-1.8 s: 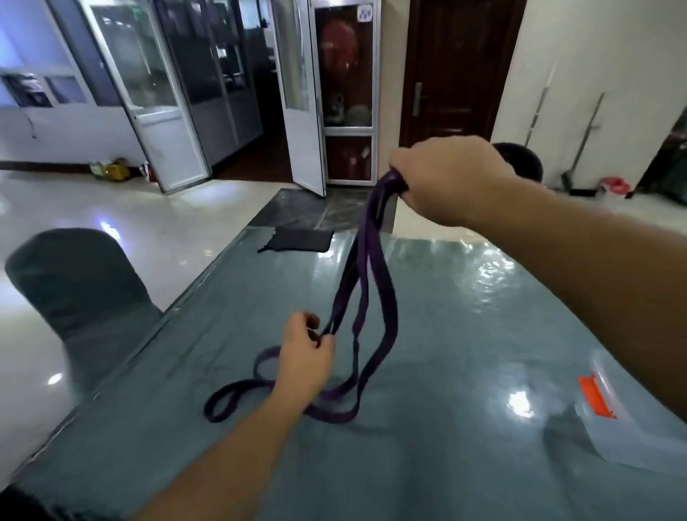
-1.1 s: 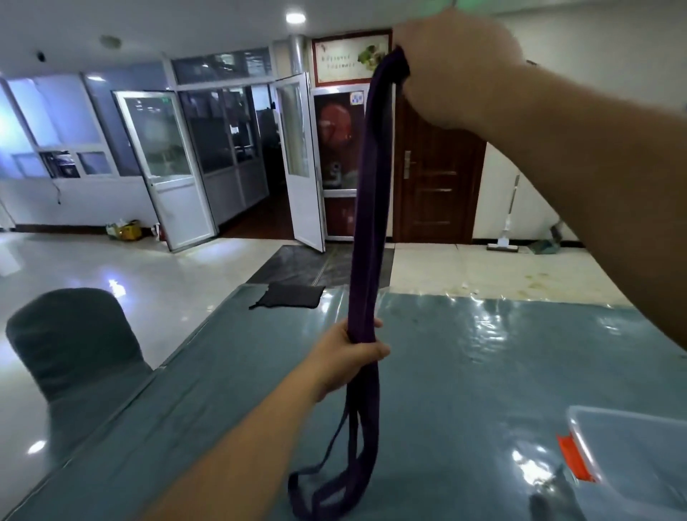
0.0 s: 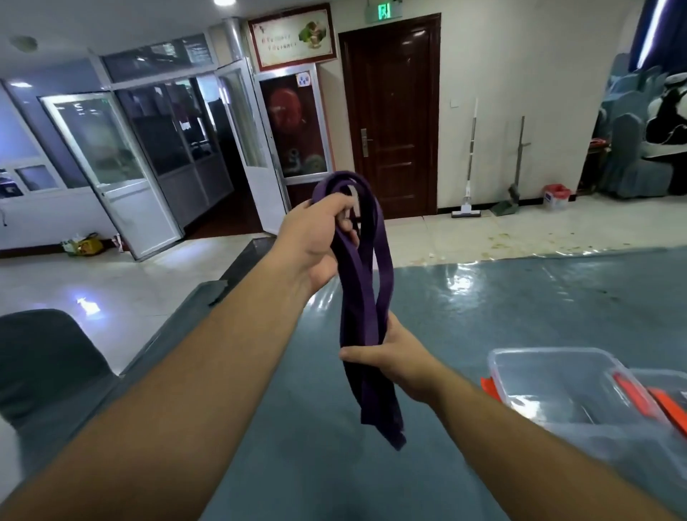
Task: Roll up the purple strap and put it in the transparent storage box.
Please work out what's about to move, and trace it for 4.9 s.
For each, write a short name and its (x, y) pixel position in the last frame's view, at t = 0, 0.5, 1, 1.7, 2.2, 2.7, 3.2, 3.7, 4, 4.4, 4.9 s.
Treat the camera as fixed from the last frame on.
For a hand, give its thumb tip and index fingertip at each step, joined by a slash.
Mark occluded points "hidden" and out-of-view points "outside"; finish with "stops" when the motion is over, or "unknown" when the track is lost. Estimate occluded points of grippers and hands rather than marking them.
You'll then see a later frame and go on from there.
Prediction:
purple strap: (363, 301) (449, 372) (525, 444) (552, 490) (550, 493) (588, 499) (609, 485) (670, 441) (636, 447) (636, 410) (631, 453)
left hand: (354, 207)/(347, 210) (406, 270)/(401, 275) (456, 397)/(454, 383) (454, 464)/(455, 457) (440, 478)/(431, 467) (593, 475)/(574, 430) (592, 396)/(592, 390) (621, 274)/(630, 265) (610, 312)/(598, 297) (624, 465)/(607, 439) (573, 351)/(581, 344)
right hand: (337, 357)/(348, 314) (446, 420)/(452, 387) (540, 509)/(538, 473) outside (669, 520)/(662, 514) (641, 461)/(616, 442) (668, 451)/(664, 447) (651, 361)/(625, 334) (618, 333)/(622, 356) (660, 267)/(675, 293) (623, 409)/(615, 395)

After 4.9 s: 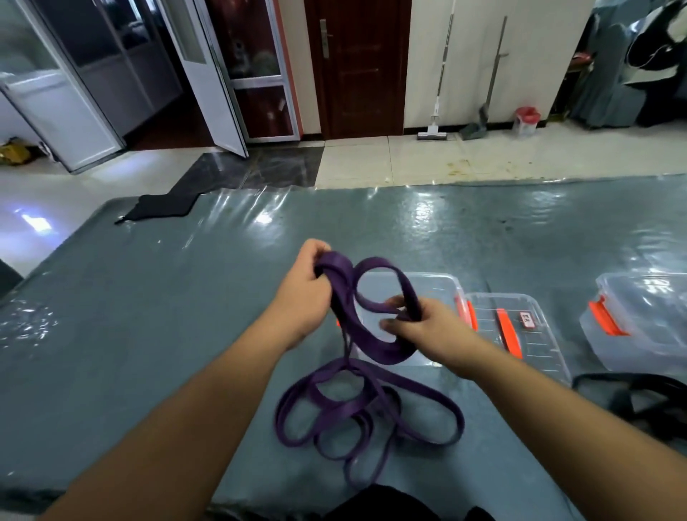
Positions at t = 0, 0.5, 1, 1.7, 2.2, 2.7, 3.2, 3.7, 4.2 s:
purple strap: (363, 360) (355, 344) (382, 296) (378, 379) (380, 368) (415, 365) (491, 318) (501, 248) (472, 142)
left hand: (338, 272)/(338, 265) (342, 269)/(345, 248) (366, 375)/(377, 365) (283, 383)/(283, 373) (377, 315)/(383, 290) (436, 260)/(446, 237) (454, 223)/(464, 202) (441, 140)/(451, 115) (439, 116)/(450, 86)
right hand: (381, 324)/(380, 312) (360, 285)/(372, 293) (377, 208)/(386, 236) (432, 329)/(423, 325) (417, 315)/(418, 316) (459, 223)/(413, 256) (464, 200)/(457, 232) (468, 147)/(453, 160) (479, 85)/(443, 94)

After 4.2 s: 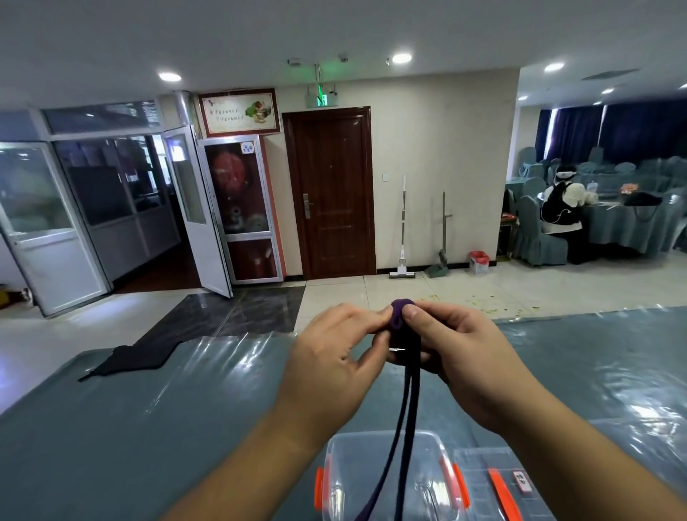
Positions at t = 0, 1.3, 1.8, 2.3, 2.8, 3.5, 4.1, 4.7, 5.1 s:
purple strap: (408, 349) (398, 312) (390, 305) (385, 339) (386, 316) (386, 341) (392, 344) (392, 319) (393, 327)
left hand: (382, 330)/(387, 310) (389, 312)/(383, 295) (388, 302)/(390, 286) (384, 353)/(389, 340) (383, 320)/(387, 307) (389, 362)/(384, 346) (395, 359)/(393, 346) (392, 321)/(395, 312) (405, 334)/(399, 318)
right hand: (406, 311)/(383, 315) (394, 320)/(383, 307) (392, 320)/(381, 305) (389, 351)/(377, 347) (397, 323)/(386, 312) (389, 355)/(385, 352) (400, 350)/(387, 338) (393, 329)/(383, 315) (393, 335)/(385, 330)

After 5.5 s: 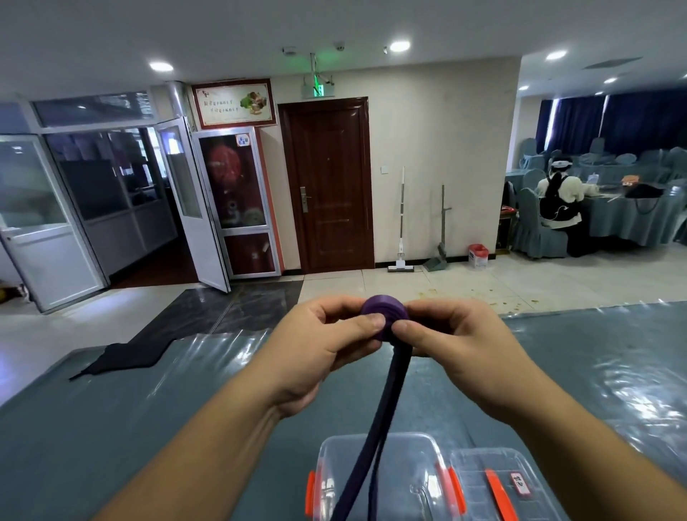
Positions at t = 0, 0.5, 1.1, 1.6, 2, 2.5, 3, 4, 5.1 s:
purple strap: (388, 319) (383, 316) (388, 310) (390, 318) (386, 312) (387, 325) (384, 318) (384, 307) (384, 342)
left hand: (385, 321)/(390, 311) (371, 318)/(379, 307) (390, 317)/(387, 303) (384, 314)/(385, 305) (371, 303)/(380, 291) (374, 317)/(376, 307) (372, 311)/(377, 303) (367, 301)/(369, 293) (382, 328)/(384, 308)
right hand: (395, 326)/(380, 310) (397, 327)/(380, 307) (400, 319)/(381, 300) (401, 324)/(382, 301) (407, 325)/(390, 306) (401, 331)/(388, 310) (403, 326)/(385, 311) (406, 315)/(386, 290) (394, 327)/(378, 315)

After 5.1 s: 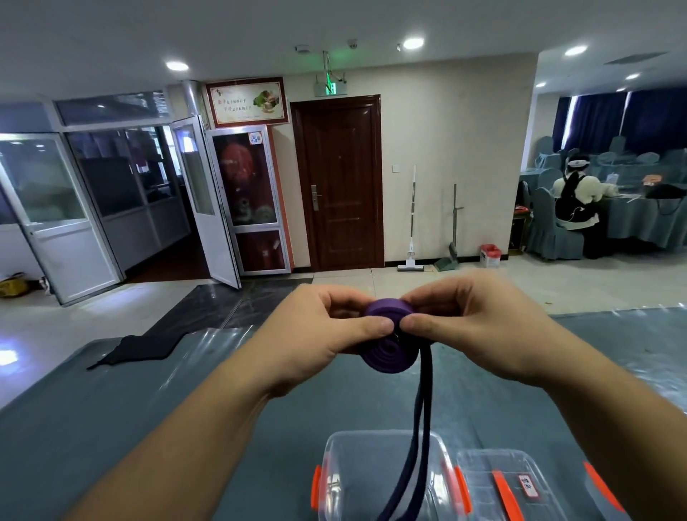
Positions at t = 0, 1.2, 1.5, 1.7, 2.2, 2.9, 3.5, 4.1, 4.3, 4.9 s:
purple strap: (391, 337) (391, 336) (390, 317) (390, 332) (392, 324) (395, 328) (388, 325) (400, 325) (399, 316) (396, 309)
left hand: (389, 324)/(391, 305) (394, 322)/(395, 307) (380, 303)/(387, 293) (391, 316)/(393, 303) (390, 328)/(389, 302) (394, 322)/(395, 303) (385, 300)/(391, 292) (397, 319)/(394, 307) (393, 314)/(393, 294) (395, 306)/(396, 284)
right hand: (401, 323)/(385, 311) (407, 327)/(388, 310) (416, 312)/(394, 293) (409, 321)/(391, 305) (409, 316)/(395, 296) (419, 325)/(396, 307) (417, 315)/(396, 295) (430, 312)/(407, 292) (431, 301)/(409, 280) (423, 296)/(402, 276)

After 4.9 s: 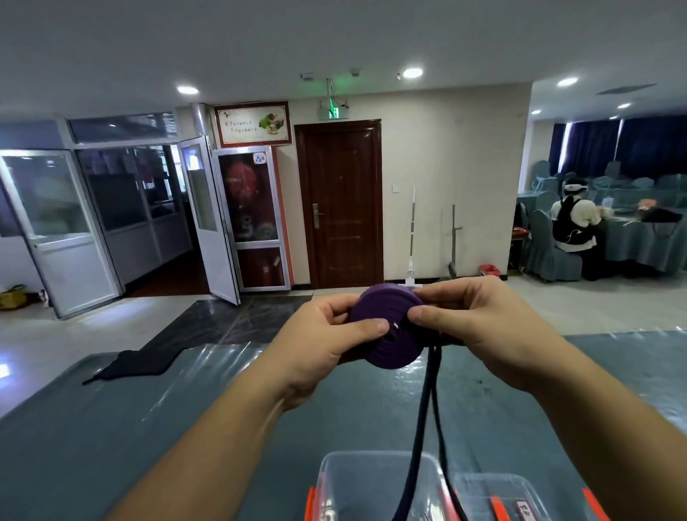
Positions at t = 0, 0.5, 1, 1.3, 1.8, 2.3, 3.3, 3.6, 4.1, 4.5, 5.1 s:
purple strap: (390, 327) (395, 334) (390, 314) (395, 328) (395, 333) (389, 317) (392, 335) (392, 355) (389, 348) (394, 345) (395, 354)
left hand: (389, 324)/(390, 302) (392, 332)/(395, 305) (390, 317)/(390, 297) (394, 331)/(397, 306) (393, 328)/(396, 308) (387, 314)/(388, 297) (388, 321)/(392, 307) (385, 319)/(387, 318) (379, 328)/(381, 320) (391, 334)/(392, 316) (390, 334)/(392, 324)
right hand: (414, 314)/(395, 295) (413, 315)/(395, 297) (417, 300)/(402, 285) (418, 311)/(399, 292) (420, 316)/(401, 297) (421, 304)/(402, 293) (418, 322)/(401, 310) (415, 342)/(400, 331) (426, 335)/(406, 323) (428, 327)/(408, 311) (428, 341)/(408, 326)

